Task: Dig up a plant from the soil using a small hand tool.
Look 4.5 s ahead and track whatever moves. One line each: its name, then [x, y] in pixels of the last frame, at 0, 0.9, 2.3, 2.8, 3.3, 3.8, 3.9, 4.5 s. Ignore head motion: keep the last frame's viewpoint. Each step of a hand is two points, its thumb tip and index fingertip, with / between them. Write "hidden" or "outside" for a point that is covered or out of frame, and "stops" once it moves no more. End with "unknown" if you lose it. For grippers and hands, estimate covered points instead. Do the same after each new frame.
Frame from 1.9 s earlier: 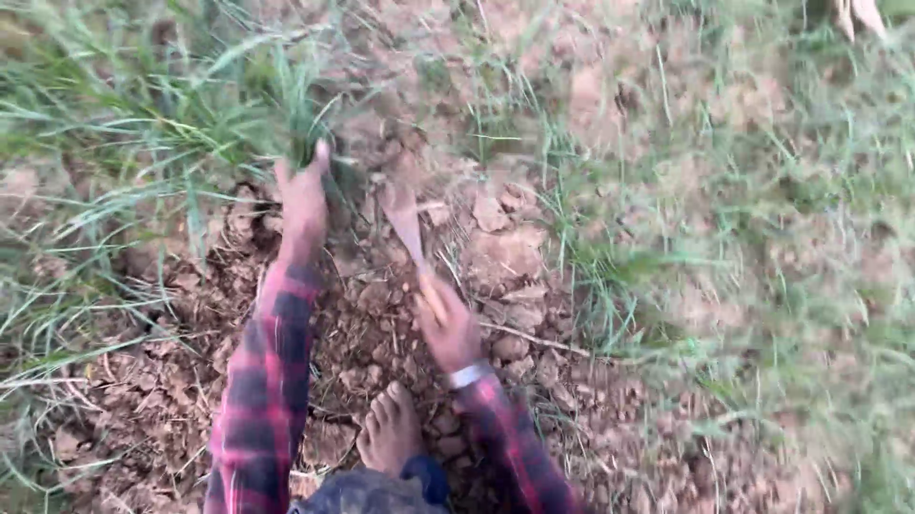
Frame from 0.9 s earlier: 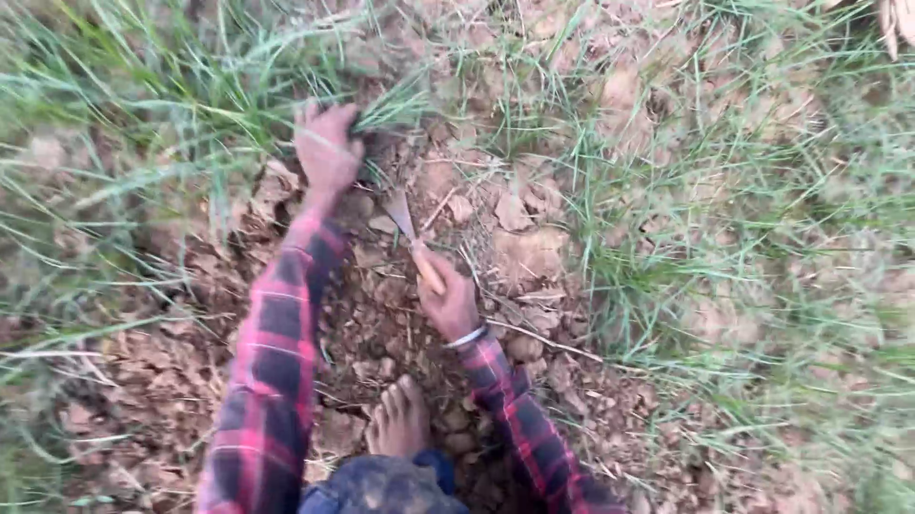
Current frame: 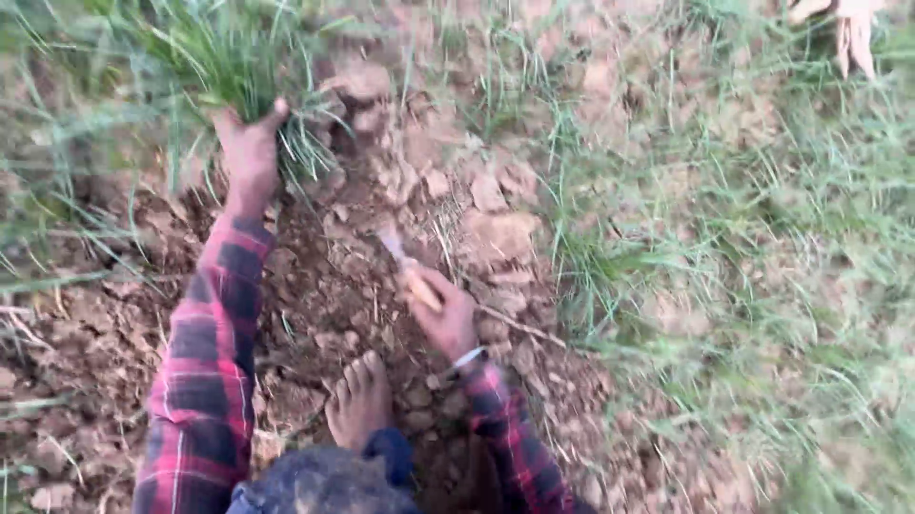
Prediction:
small hand hoe with wooden handle: [400, 260] [373, 195] [365, 204] [361, 190] [390, 242] [383, 230] [378, 228] [380, 247]
bunch of green grass: [250, 83] [267, 91] [262, 110] [268, 107] [263, 112] [249, 114] [255, 122] [249, 129]
left hand: [287, 104]/[258, 91] [298, 119]/[270, 118] [299, 136]/[288, 128] [300, 136]/[288, 132] [300, 141]/[284, 129] [286, 143]/[283, 139] [288, 138]/[276, 133] [285, 147]/[276, 144]
right hand: [408, 287]/[413, 258] [380, 240]/[385, 215] [377, 245]/[376, 216] [379, 237]/[376, 211] [399, 287]/[395, 258] [404, 284]/[400, 262] [391, 264]/[389, 238] [390, 289]/[389, 276]

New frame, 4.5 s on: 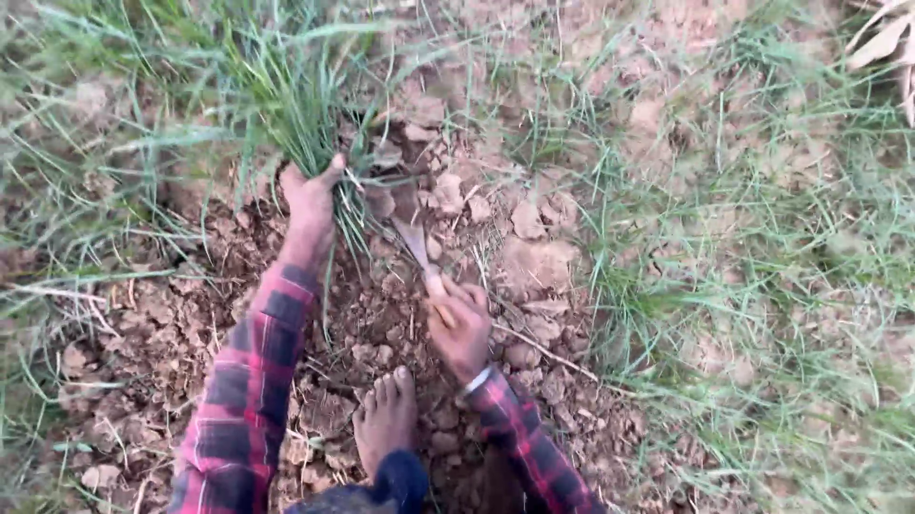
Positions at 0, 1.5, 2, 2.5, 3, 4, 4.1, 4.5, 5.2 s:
small hand hoe with wooden handle: [423, 260] [409, 236] [427, 229] [426, 255] [425, 273] [379, 243] [392, 272] [371, 258] [364, 266]
bunch of green grass: [307, 137] [368, 119] [388, 111] [276, 145] [176, 197] [243, 124] [249, 135] [250, 150] [249, 158]
left hand: [339, 157]/[330, 153] [381, 142]/[344, 118] [376, 133]/[367, 116] [290, 168]/[283, 158] [207, 205]/[198, 194] [277, 137]/[268, 132] [282, 142]/[276, 139] [281, 154]/[265, 146] [264, 172]/[256, 155]
right hand: [430, 303]/[430, 289] [414, 280]/[415, 275] [428, 262]/[433, 258] [439, 307]/[441, 294] [454, 326]/[454, 292] [396, 284]/[401, 265] [408, 304]/[413, 286] [380, 275]/[385, 260] [378, 300]/[380, 280]

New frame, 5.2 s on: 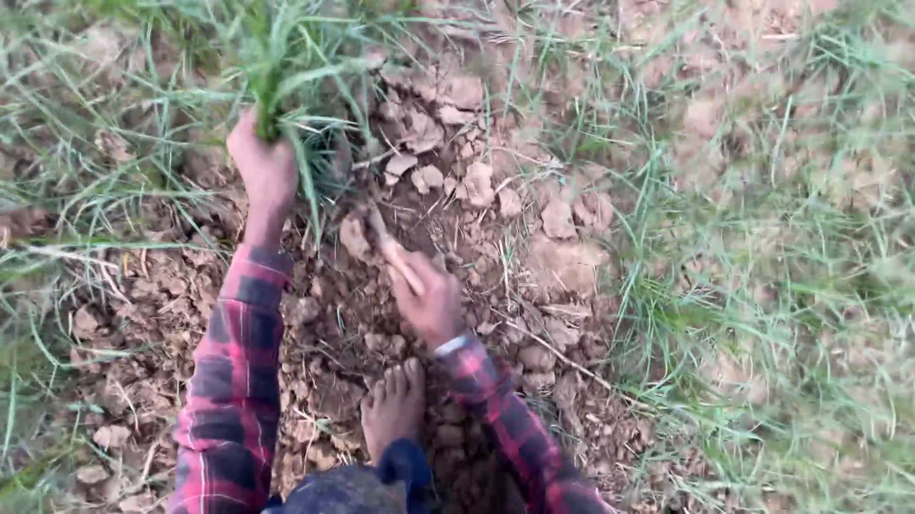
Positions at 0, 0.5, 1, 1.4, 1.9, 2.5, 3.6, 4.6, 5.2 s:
small hand hoe with wooden handle: [385, 240] [377, 228] [371, 213] [425, 273] [401, 247] [389, 230] [401, 221] stops
bunch of green grass: [274, 111] [283, 120] [260, 132] [249, 131] [260, 148] [262, 151] [239, 175] [172, 164] [213, 149]
left hand: [288, 128]/[282, 109] [308, 128]/[282, 123] [301, 141]/[291, 135] [294, 141]/[280, 135] [296, 150]/[278, 143] [300, 152]/[284, 147] [278, 180]/[261, 171] [207, 167]/[179, 140] [227, 148]/[219, 151]
right hand: [395, 277]/[399, 257] [384, 247]/[395, 226] [377, 251]/[388, 210] [441, 318]/[445, 283] [413, 289]/[419, 261] [409, 271]/[405, 247] [408, 255]/[421, 234] stops

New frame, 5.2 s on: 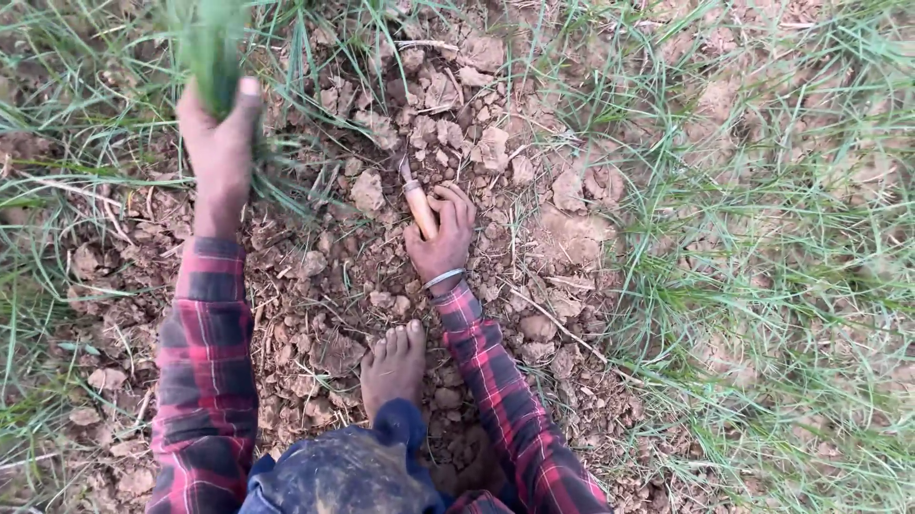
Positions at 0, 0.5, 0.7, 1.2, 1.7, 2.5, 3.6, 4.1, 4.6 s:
small hand hoe with wooden handle: [412, 188] [416, 189] [414, 186] [407, 177] [411, 190] [420, 227] [302, 143] [289, 177] [313, 163]
bunch of green grass: [222, 83] [267, 109] [309, 112] [241, 88] [324, 73] [218, 111] [164, 93] [165, 98] [176, 93]
left hand: [238, 82]/[228, 86] [240, 54]/[284, 79] [298, 80]/[322, 117] [232, 39]/[238, 54] [305, 99]/[313, 66] [222, 123]/[207, 99] [190, 92]/[181, 87] [189, 102]/[163, 89] [199, 104]/[181, 88]
right hand: [415, 224]/[432, 204] [417, 222]/[433, 199] [372, 213]/[392, 173] [408, 210]/[408, 196] [415, 215]/[434, 179] [447, 273]/[447, 225] [354, 209]/[331, 168] [344, 232]/[317, 188] [347, 209]/[329, 177]

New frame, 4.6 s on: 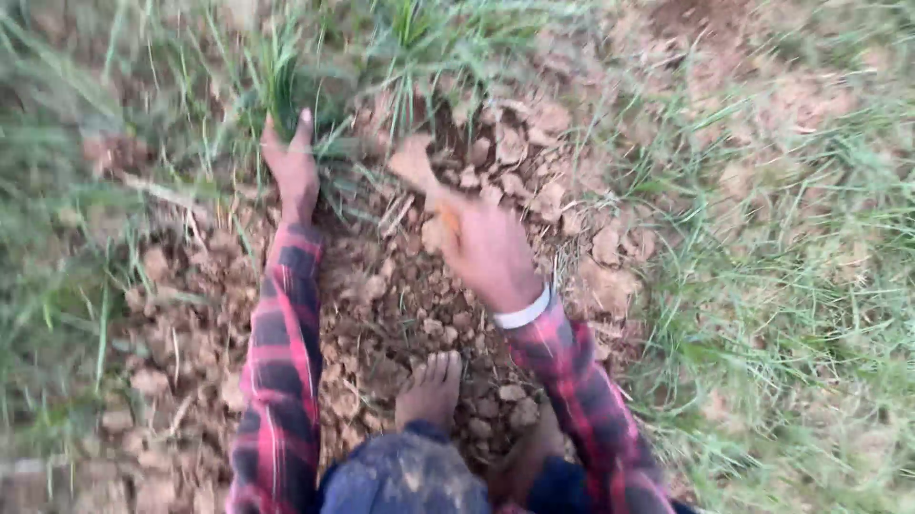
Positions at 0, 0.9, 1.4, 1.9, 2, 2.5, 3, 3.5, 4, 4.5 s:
small hand hoe with wooden handle: [432, 187] [438, 189] [430, 184] [419, 173] [421, 178] [421, 181] [406, 170] [390, 192] [400, 192] [416, 186]
bunch of green grass: [284, 103] [315, 108] [305, 129] [298, 116] [294, 117] [301, 111] [277, 113] [273, 124] [346, 69] [339, 88]
left hand: [304, 116]/[289, 99] [332, 120]/[306, 118] [326, 135]/[314, 124] [328, 134]/[319, 120] [323, 137]/[319, 125] [328, 131]/[333, 127] [304, 125]/[317, 126] [294, 137]/[313, 135] [356, 87]/[334, 76] [348, 110]/[337, 95]
right hand: [453, 233]/[442, 202] [452, 231]/[455, 204] [446, 222]/[441, 189] [431, 206]/[425, 174] [440, 226]/[433, 192] [431, 217]/[431, 187] [418, 212]/[418, 185] [393, 216]/[396, 192] [408, 229]/[413, 203] [419, 227]/[423, 199]

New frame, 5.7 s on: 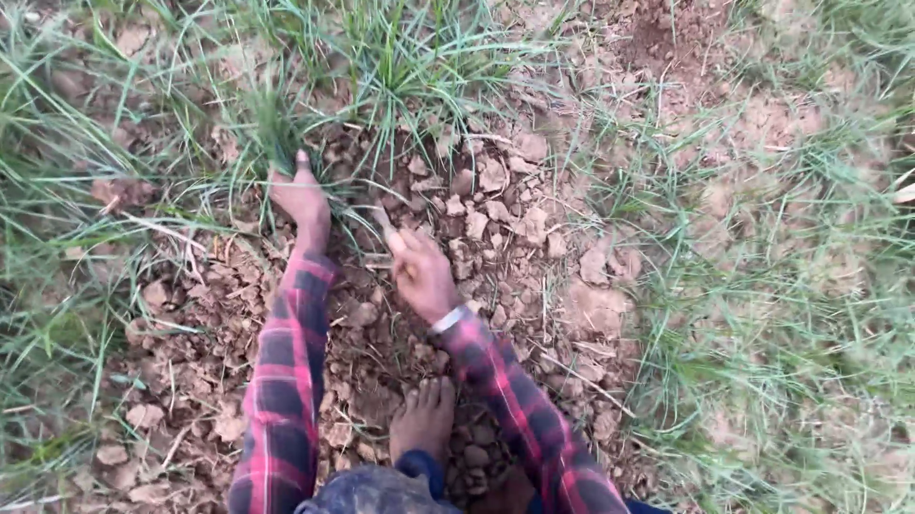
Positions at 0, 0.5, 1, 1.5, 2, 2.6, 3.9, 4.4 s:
small hand hoe with wooden handle: [387, 228] [374, 222] [363, 201] [379, 210] [386, 245] [409, 261] [381, 213] [391, 233]
bunch of green grass: [282, 150] [269, 154] [249, 180] [289, 167] [361, 137] [280, 128] [294, 69] [265, 63]
left hand: [303, 153]/[293, 151] [293, 156]/[282, 153] [266, 174]/[259, 175] [296, 166]/[281, 149] [355, 153]/[348, 131] [299, 136]/[284, 123] [297, 78]/[291, 63] [272, 88]/[267, 68]
right hand: [400, 272]/[398, 273] [390, 262]/[378, 255] [376, 235]/[375, 213] [383, 247]/[379, 228] [395, 279]/[389, 269] [408, 306]/[406, 301] [403, 256]/[395, 231] [405, 286]/[396, 246]

